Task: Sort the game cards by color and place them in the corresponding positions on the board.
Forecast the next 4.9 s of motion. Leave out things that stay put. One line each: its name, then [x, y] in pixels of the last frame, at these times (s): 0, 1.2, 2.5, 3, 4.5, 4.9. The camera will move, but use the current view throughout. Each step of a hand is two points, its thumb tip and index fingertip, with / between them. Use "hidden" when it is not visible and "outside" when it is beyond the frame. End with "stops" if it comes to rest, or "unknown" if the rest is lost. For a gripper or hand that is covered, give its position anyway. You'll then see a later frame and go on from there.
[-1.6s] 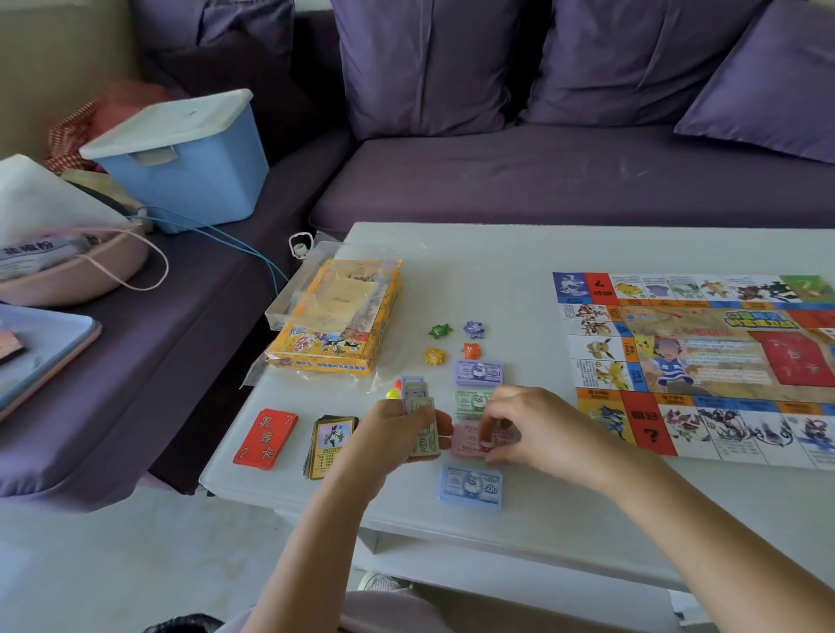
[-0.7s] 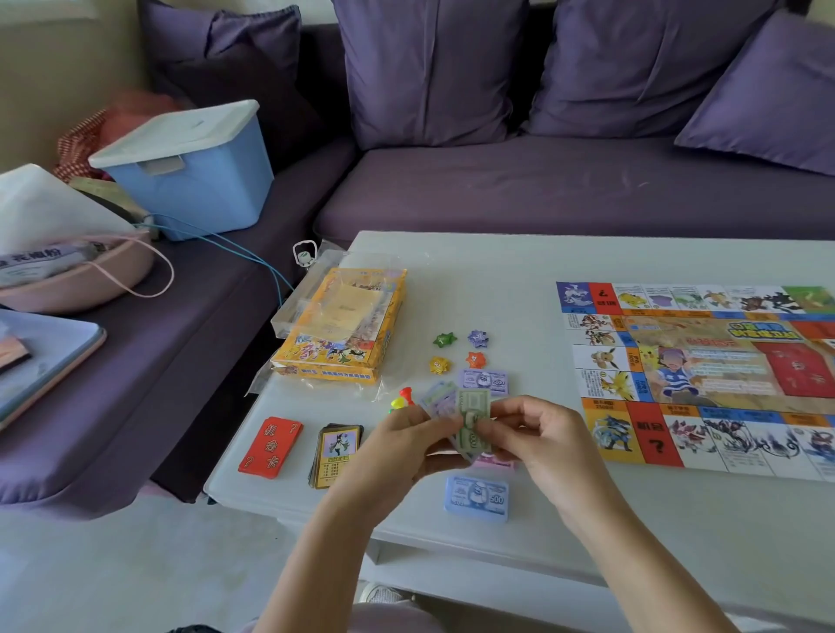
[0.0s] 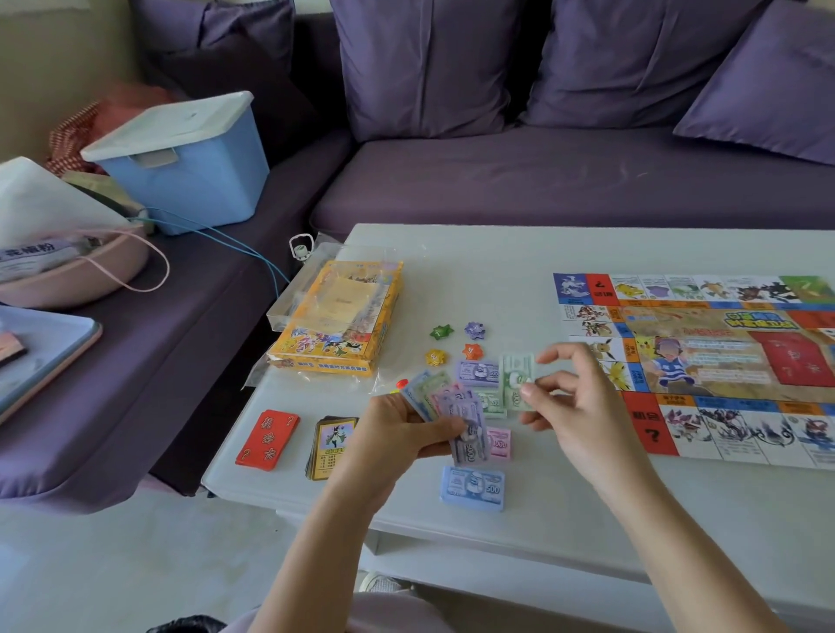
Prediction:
bunch of mixed paper money: [449, 411] [467, 411] [424, 383] [417, 378] [425, 390] [425, 392]
green paper money: [517, 381] [493, 354] [470, 389] [462, 383] [477, 402] [479, 405]
purple paper money: [466, 424] [481, 424] hidden hidden [439, 390] [439, 390]
left hand: [463, 426]/[464, 410] [474, 425]/[485, 421] [452, 393]/[451, 389] [454, 384]/[461, 381] [430, 390]/[438, 387] [431, 389]/[443, 388]
right hand: [524, 385]/[535, 368] [488, 367]/[485, 372] [476, 393]/[485, 367] [473, 382]/[478, 374] [490, 419]/[497, 406] [482, 418]/[486, 409]

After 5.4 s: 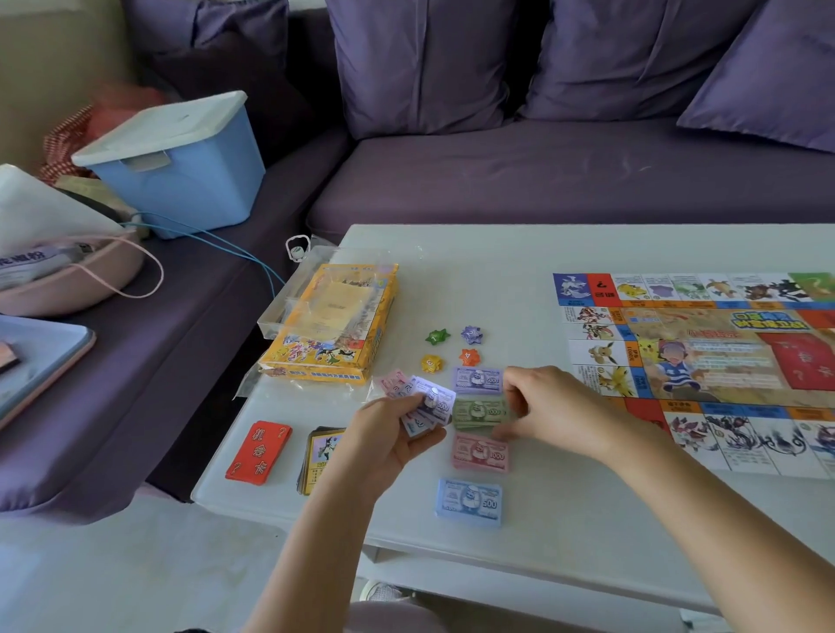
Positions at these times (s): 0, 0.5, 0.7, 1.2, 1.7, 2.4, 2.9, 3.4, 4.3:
bunch of mixed paper money: [420, 401] [416, 397] [414, 392] [419, 399] [434, 401] [452, 385] [406, 355] [421, 355] [426, 353]
purple paper money: [433, 398] [427, 396] [438, 395] [488, 392] [500, 426] [482, 402] [486, 361] [479, 376] [483, 374]
left hand: [424, 399]/[437, 396] [417, 396]/[425, 393] [423, 389]/[431, 389] [432, 399]/[444, 401] [445, 408]/[449, 409] [471, 403]/[471, 409] [428, 364]/[438, 371] [441, 367]/[448, 368] [447, 365]/[457, 370]
right hand: [488, 433]/[513, 412] [486, 402]/[504, 406] [468, 390]/[479, 401] [505, 398]/[503, 400] [501, 409]/[491, 409] [479, 396]/[481, 376] [498, 360]/[502, 361] [487, 380]/[489, 354] [490, 385]/[479, 361]

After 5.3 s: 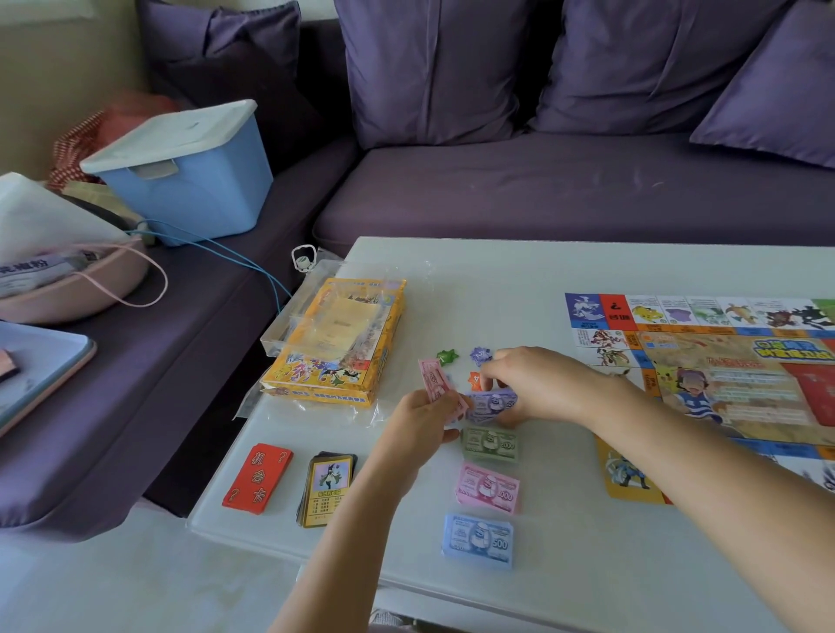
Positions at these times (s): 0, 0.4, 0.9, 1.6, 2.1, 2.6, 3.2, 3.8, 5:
bunch of mixed paper money: [434, 380] [434, 380] [414, 381] [421, 444] [456, 448] [471, 453] [464, 469] [427, 459] [447, 473]
pink paper money: hidden hidden hidden hidden [460, 443] [513, 454] [517, 458] [495, 486] [499, 480]
left hand: [453, 392]/[464, 397] [452, 393]/[464, 398] [432, 394]/[449, 403] [437, 468]/[447, 485] [496, 487]/[494, 491] [487, 474]/[517, 490] [488, 479]/[501, 509] [436, 471]/[454, 493] [464, 480]/[448, 500]
right hand: [491, 414]/[485, 387] [490, 413]/[475, 386] [501, 414]/[498, 399] [525, 497]/[518, 500] [477, 457]/[490, 482] [512, 436]/[506, 467] [506, 434]/[504, 460] [471, 470]/[473, 459] [510, 480]/[523, 489]

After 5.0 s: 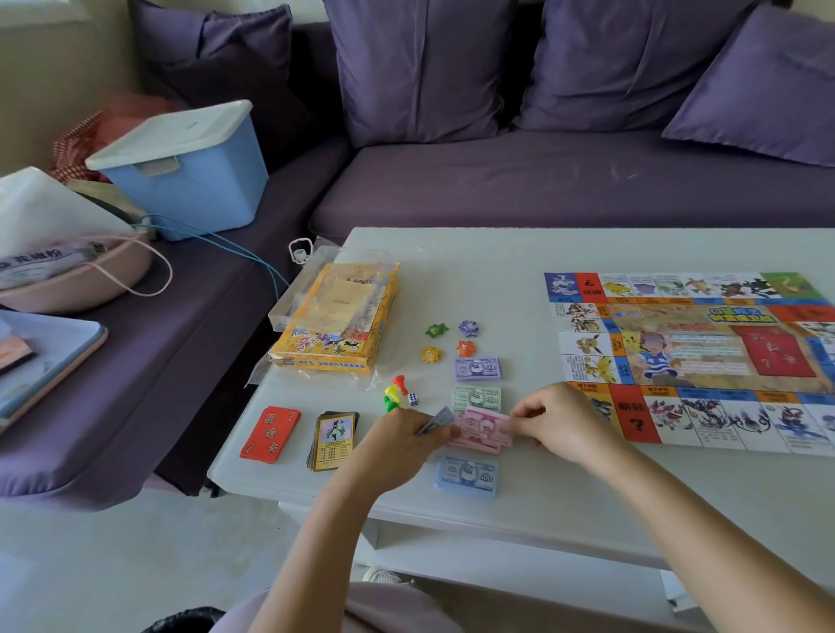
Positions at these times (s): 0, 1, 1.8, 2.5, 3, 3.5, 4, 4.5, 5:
bunch of mixed paper money: [438, 420] [419, 405] [422, 407] [422, 405] [456, 441] [477, 435] [474, 470] [463, 478] [465, 477]
left hand: [454, 425]/[440, 443] [425, 416]/[441, 428] [428, 417]/[447, 431] [431, 415]/[448, 432] [474, 457]/[464, 465] [487, 445]/[474, 462] [441, 484]/[429, 461] [443, 497]/[431, 458] [448, 495]/[440, 456]
right hand: [493, 426]/[505, 433] [462, 412]/[443, 409] [477, 450]/[483, 428] [453, 445]/[458, 430] [483, 435]/[477, 428] [485, 437]/[480, 421] [466, 458]/[453, 438] [449, 468]/[454, 445] [473, 489]/[465, 451]

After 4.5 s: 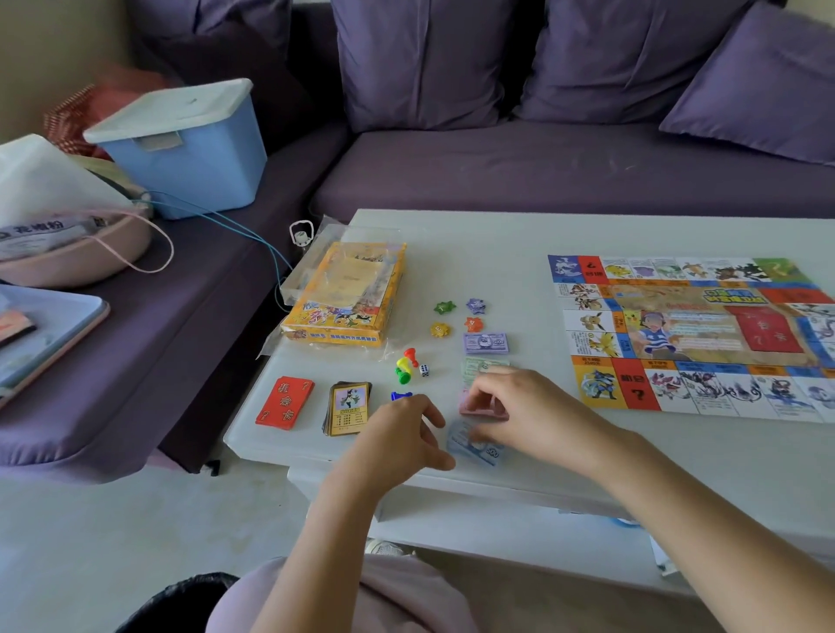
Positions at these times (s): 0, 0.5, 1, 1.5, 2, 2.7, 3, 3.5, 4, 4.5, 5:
deck of yellow character cards: [347, 407] [347, 407] [347, 407] [347, 407] [347, 407] [347, 407] [347, 407] [347, 407] [347, 407] [355, 405] [357, 380]
left hand: [457, 459]/[444, 424] [462, 458]/[453, 422] [471, 427]/[453, 404] [451, 368]/[459, 355] [455, 373]/[477, 365] [408, 354]/[417, 351] [400, 395]/[390, 372] [438, 361]/[407, 344] [362, 340]/[344, 337] [372, 403]/[329, 405] [374, 380]/[359, 392]
right hand: [464, 432]/[468, 410] [486, 452]/[477, 418] [500, 423]/[494, 402] [489, 370]/[477, 355] [485, 379]/[470, 360] [496, 344]/[500, 340] [528, 365]/[516, 351] [539, 395]/[518, 363] [540, 368]/[519, 368] [531, 367]/[521, 363] [536, 373]/[522, 367]

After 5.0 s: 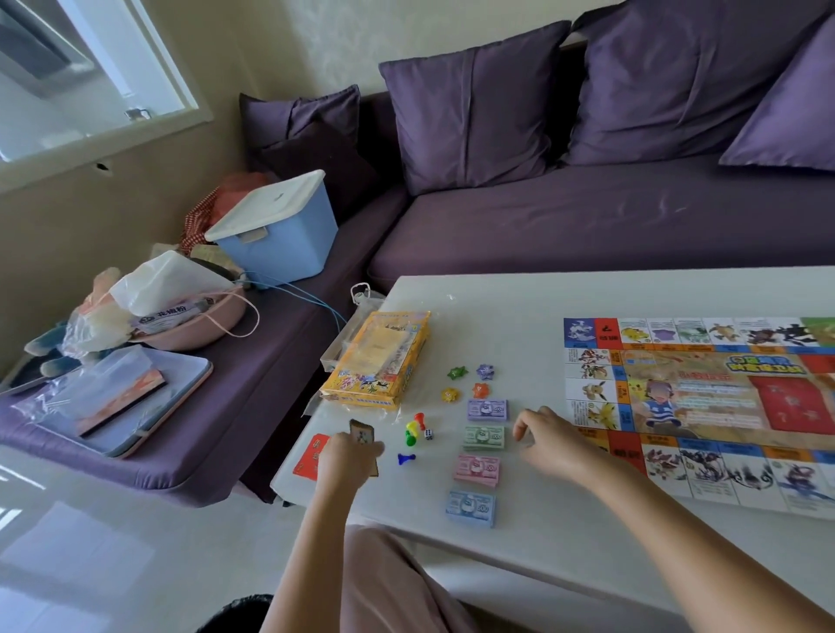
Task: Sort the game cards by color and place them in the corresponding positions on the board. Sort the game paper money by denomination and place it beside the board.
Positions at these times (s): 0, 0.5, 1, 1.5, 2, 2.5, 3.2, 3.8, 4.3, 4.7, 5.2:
deck of yellow character cards: [364, 444] [552, 455] [660, 465] [718, 452] [768, 452] outside [826, 391] [820, 386] [823, 342] [818, 364] [797, 407]
yellow card with green-white character: hidden hidden [701, 467] [786, 445] outside outside outside outside outside stops
yellow card with red character: hidden hidden hidden hidden hidden hidden hidden hidden [827, 348] outside outside
left hand: [380, 444]/[364, 454] [570, 439]/[583, 463] [663, 453]/[673, 446] [733, 449]/[736, 444] [801, 456]/[796, 461] outside/[826, 413] outside/[829, 400] [831, 372]/[820, 395] outside/[825, 364] outside [790, 391]/[808, 405]
right hand: [526, 443]/[514, 436] [549, 508]/[530, 390] [646, 503]/[632, 405] [773, 447]/[757, 449] [811, 453]/[808, 460] outside outside outside outside outside outside

